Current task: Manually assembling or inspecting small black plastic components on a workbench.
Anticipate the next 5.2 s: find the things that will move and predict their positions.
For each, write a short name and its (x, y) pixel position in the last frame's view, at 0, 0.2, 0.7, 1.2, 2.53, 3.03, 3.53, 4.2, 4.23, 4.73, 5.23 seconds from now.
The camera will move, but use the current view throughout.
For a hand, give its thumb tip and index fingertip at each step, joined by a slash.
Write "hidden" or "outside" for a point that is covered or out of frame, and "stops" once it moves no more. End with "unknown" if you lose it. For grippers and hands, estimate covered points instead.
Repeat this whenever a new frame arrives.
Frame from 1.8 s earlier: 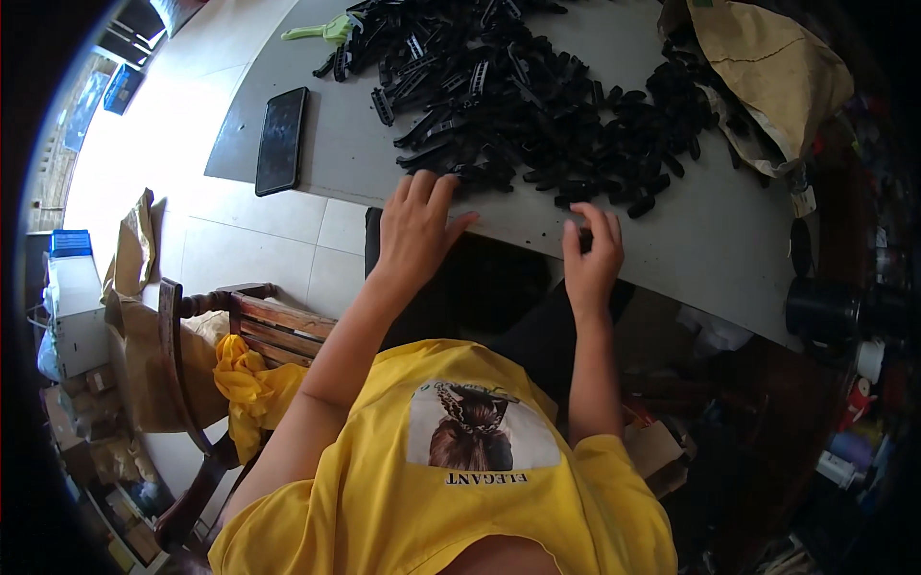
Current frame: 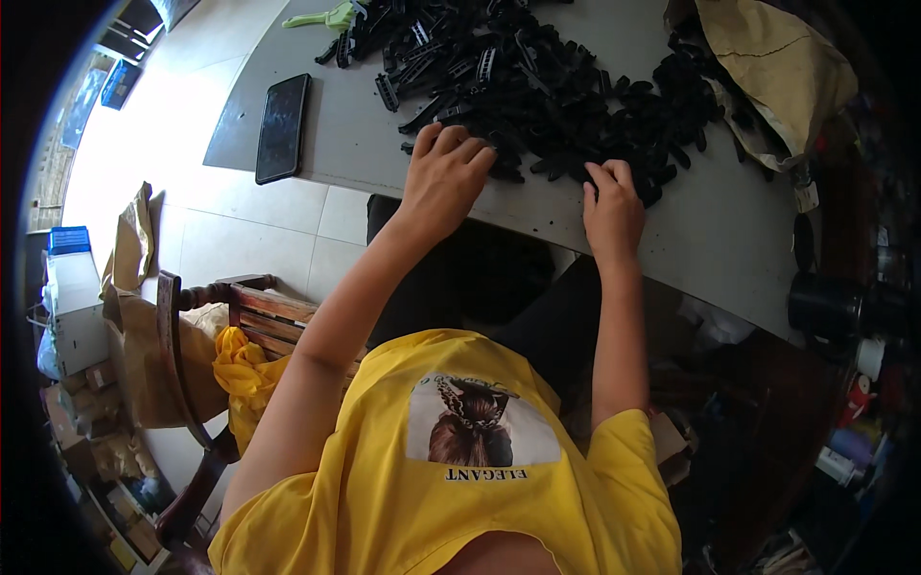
black plastic hair clip: hidden (483, 166) (520, 204) (531, 244) hidden hidden hidden hidden hidden hidden hidden
small black plastic piece: hidden (599, 186) (559, 253) (573, 281) hidden hidden hidden hidden hidden hidden hidden
white charging cable: hidden hidden hidden hidden (382, 546) (415, 474) (331, 567) stops
left hand: (478, 169)/(491, 149) (490, 176)/(494, 159) (520, 222)/(519, 197) (523, 267)/(530, 229) (374, 465)/(347, 455) (356, 429)/(357, 432) (307, 442)/(295, 441) unknown
right hand: (591, 184)/(595, 170) (592, 186)/(602, 169) (546, 236)/(546, 213) (535, 263)/(545, 242) (369, 187)/(367, 187) (295, 111)/(315, 67) (286, 110)/(301, 55) (273, 120)/(288, 70) (272, 120)/(287, 71) unknown

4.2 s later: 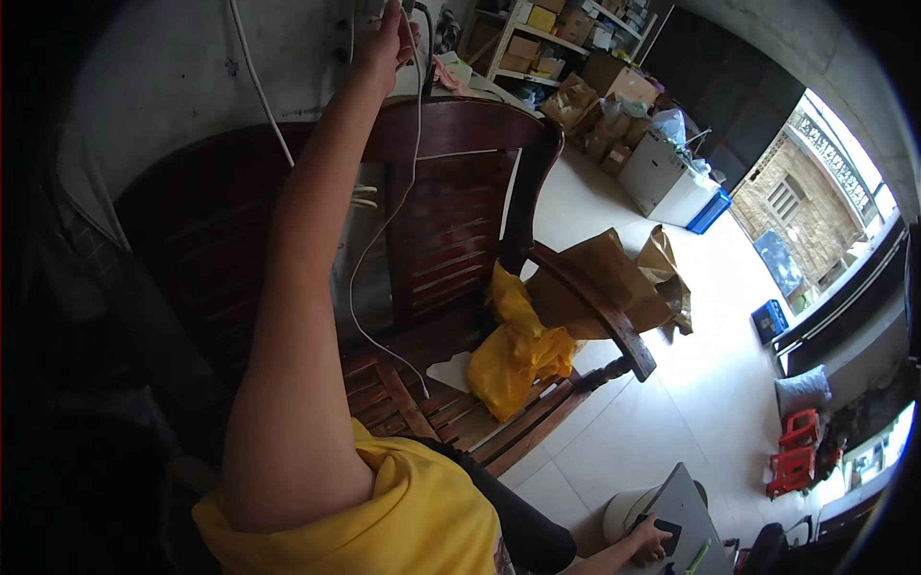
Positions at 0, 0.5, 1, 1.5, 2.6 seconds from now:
white charging cable: (381, 230) (381, 230) (381, 230) (381, 230) (429, 281)
left hand: (384, 6)/(401, 29) (383, 10)/(392, 28) (353, 29)/(365, 49) (404, 396)/(418, 387) (646, 535)/(675, 513)

